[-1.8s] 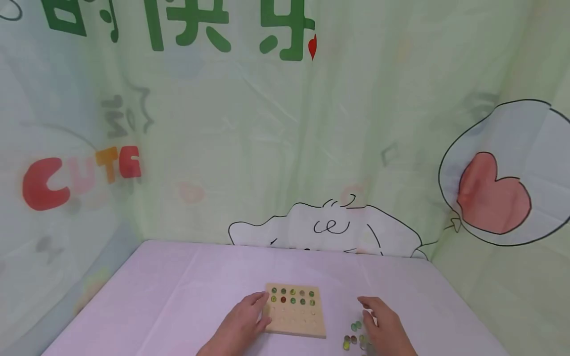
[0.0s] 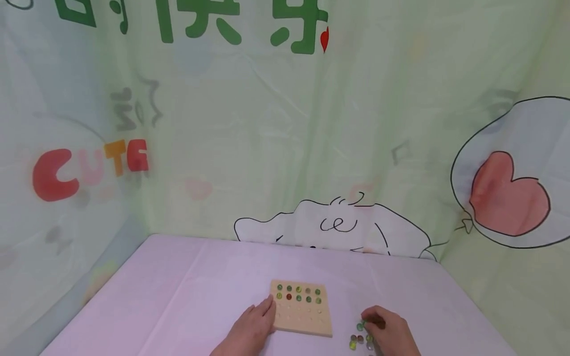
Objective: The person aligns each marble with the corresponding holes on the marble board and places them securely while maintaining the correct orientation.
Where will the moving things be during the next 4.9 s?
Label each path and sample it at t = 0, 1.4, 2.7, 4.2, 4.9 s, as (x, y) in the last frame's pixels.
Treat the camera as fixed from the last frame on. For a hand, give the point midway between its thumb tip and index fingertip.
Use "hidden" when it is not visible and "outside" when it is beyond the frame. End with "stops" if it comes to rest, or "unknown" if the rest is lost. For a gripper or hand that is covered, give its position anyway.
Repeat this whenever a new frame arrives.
green glass marble: (364, 322) (331, 304) (286, 302) (279, 305) (278, 305)
right hand: (377, 321) (344, 300) (300, 298) (292, 301) (306, 297)

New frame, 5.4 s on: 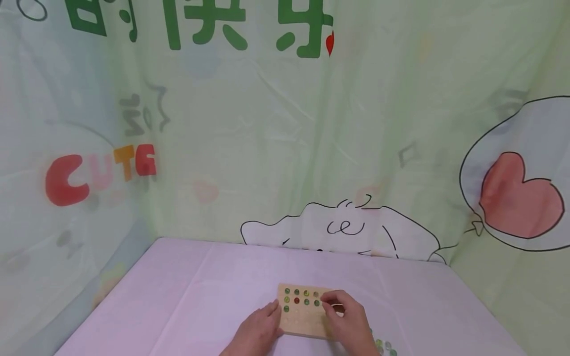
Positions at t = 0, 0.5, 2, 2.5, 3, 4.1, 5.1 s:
green glass marble: (369, 331) (369, 331) (369, 331) (368, 330) (368, 328) (346, 314) (321, 312)
right hand: (335, 299) (356, 302) (378, 326) (380, 330) (381, 326) (358, 309) (332, 304)

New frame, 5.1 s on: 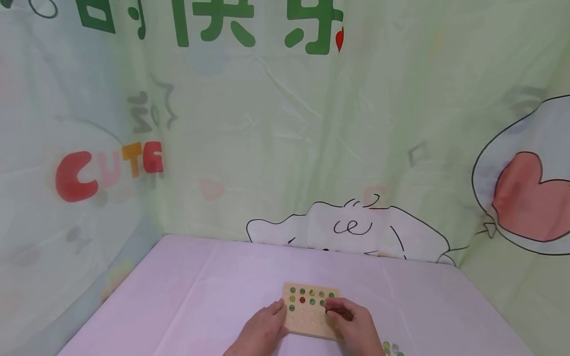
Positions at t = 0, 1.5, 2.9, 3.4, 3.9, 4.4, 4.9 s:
green glass marble: (327, 312) (303, 307) stops
right hand: (339, 304) (314, 304) (322, 301) (339, 301) (359, 306) (379, 317) (400, 326)

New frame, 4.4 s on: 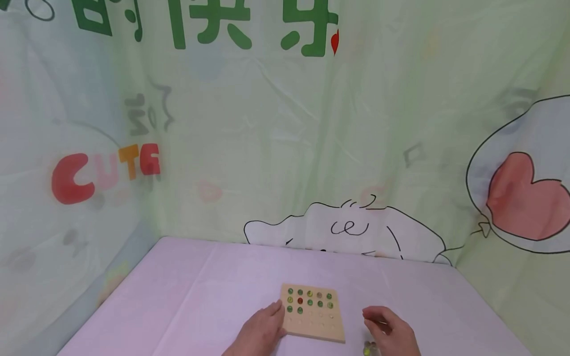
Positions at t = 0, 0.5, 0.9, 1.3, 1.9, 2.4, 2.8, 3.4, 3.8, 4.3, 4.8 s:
clear marble with orange swirl: hidden hidden (393, 346) (393, 346) (390, 341) (390, 340) (385, 331) (367, 324) (352, 318) (338, 315) (328, 313)
right hand: (376, 316) (397, 325) (405, 335) (399, 337) (397, 338) (397, 338) (395, 331) (378, 321) (363, 315) (350, 311) (340, 307)

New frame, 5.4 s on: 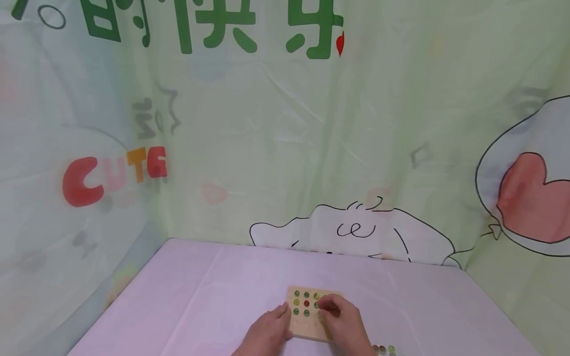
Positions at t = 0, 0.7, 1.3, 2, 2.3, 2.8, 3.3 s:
right hand: (332, 305) (328, 307) (327, 308) (334, 307) (341, 309) (352, 312) (370, 319)

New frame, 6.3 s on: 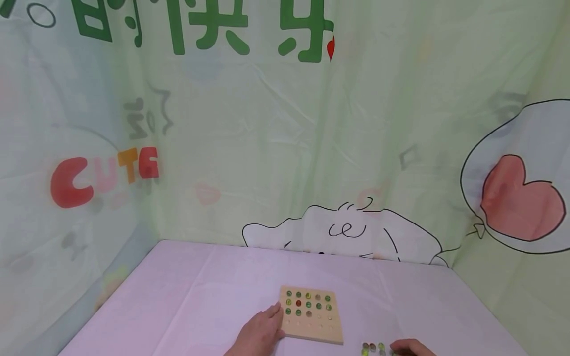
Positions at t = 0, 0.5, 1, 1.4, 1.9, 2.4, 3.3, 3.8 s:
pale green glass marble: (395, 352) (395, 349) (386, 338) (373, 329) (354, 320) (340, 316) (324, 313) (319, 312)

